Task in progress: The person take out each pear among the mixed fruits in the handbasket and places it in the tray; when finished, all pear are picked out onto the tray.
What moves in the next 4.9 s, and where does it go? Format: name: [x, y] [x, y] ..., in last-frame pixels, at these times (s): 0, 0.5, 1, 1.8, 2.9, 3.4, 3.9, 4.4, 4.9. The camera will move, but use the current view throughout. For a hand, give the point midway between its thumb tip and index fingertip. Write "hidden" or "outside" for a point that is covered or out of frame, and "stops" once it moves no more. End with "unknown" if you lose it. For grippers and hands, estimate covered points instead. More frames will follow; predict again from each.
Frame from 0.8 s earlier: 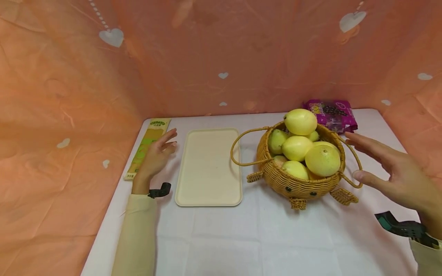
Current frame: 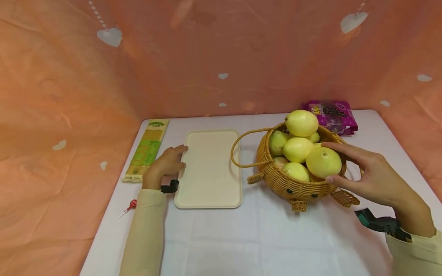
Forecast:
pale yellow pear: [323, 163] [324, 162] [327, 154] [224, 136] [177, 127] [183, 133] stops
right hand: [322, 163] [322, 164] [328, 153] [227, 134] [176, 124] [184, 129] stops

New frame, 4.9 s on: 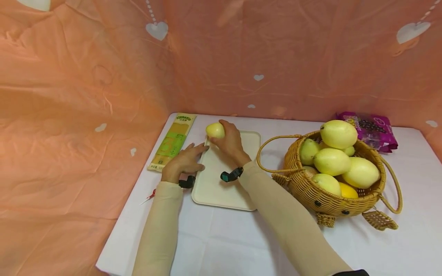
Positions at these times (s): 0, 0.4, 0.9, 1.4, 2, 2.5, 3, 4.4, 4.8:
pale yellow pear: [216, 131] [218, 131] [216, 136] [228, 155] stops
pale yellow pear: [339, 134] [339, 134] [339, 134] [339, 134] [339, 134] [339, 134] [339, 134] [339, 134] [349, 129]
right hand: [213, 129] [215, 128] [214, 127] [218, 131] [324, 169] [391, 165] [393, 137] [336, 133] [347, 128]

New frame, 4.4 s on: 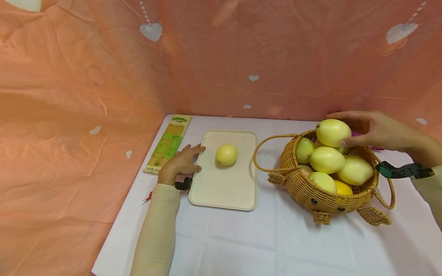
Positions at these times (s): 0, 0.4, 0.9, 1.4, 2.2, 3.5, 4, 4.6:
pale yellow pear: [334, 133] [343, 128] [354, 146] [309, 162] [239, 168] [225, 152] [229, 145] [235, 139]
right hand: [331, 132] [341, 127] [353, 146] [311, 163] [236, 167] [223, 150] [227, 144] [232, 138]

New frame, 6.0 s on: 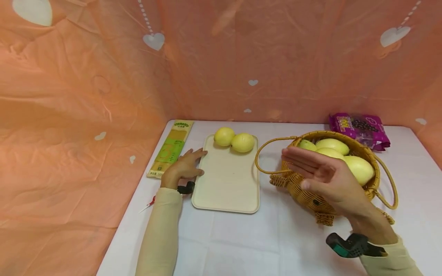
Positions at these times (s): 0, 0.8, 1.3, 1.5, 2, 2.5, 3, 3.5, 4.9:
pale yellow pear: [329, 156] [329, 156] [329, 156] [329, 156] [327, 161] [333, 159] [335, 165] [295, 161] [214, 150]
right hand: [291, 165] [371, 165] [347, 156] [338, 158] [325, 161] [331, 159] [337, 166] [295, 160] [211, 149]

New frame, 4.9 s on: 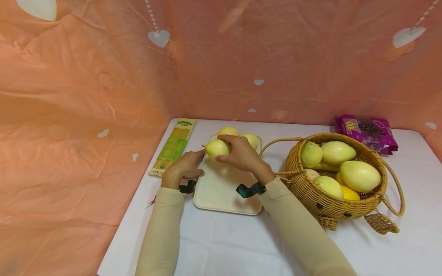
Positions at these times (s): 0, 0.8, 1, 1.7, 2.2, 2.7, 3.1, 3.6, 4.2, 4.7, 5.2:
pale yellow pear: [218, 150] [215, 153] [215, 154] [217, 155] [214, 160] stops
pale yellow pear: [328, 187] [328, 187] [328, 187] [328, 187] [328, 187] [328, 187] [328, 187] [328, 187] [326, 183] [326, 183] [335, 174]
right hand: [214, 148] [213, 151] [215, 151] [214, 151] [254, 185] [341, 185] [354, 175] [334, 178] [318, 183] [318, 184] [334, 171]

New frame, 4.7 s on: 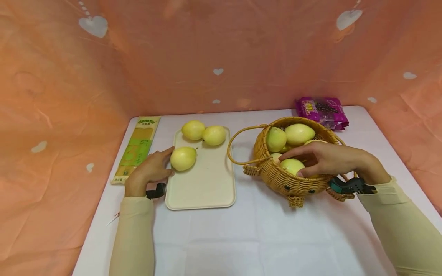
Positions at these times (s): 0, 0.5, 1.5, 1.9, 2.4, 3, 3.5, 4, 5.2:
pale yellow pear: [292, 167] [299, 158] [249, 150] [217, 147] [204, 152] [205, 153] [205, 154] [208, 151] [208, 151]
right hand: [285, 169] [298, 155] [250, 148] [214, 145] [198, 150] [201, 151] [197, 154] [247, 172] [314, 144]

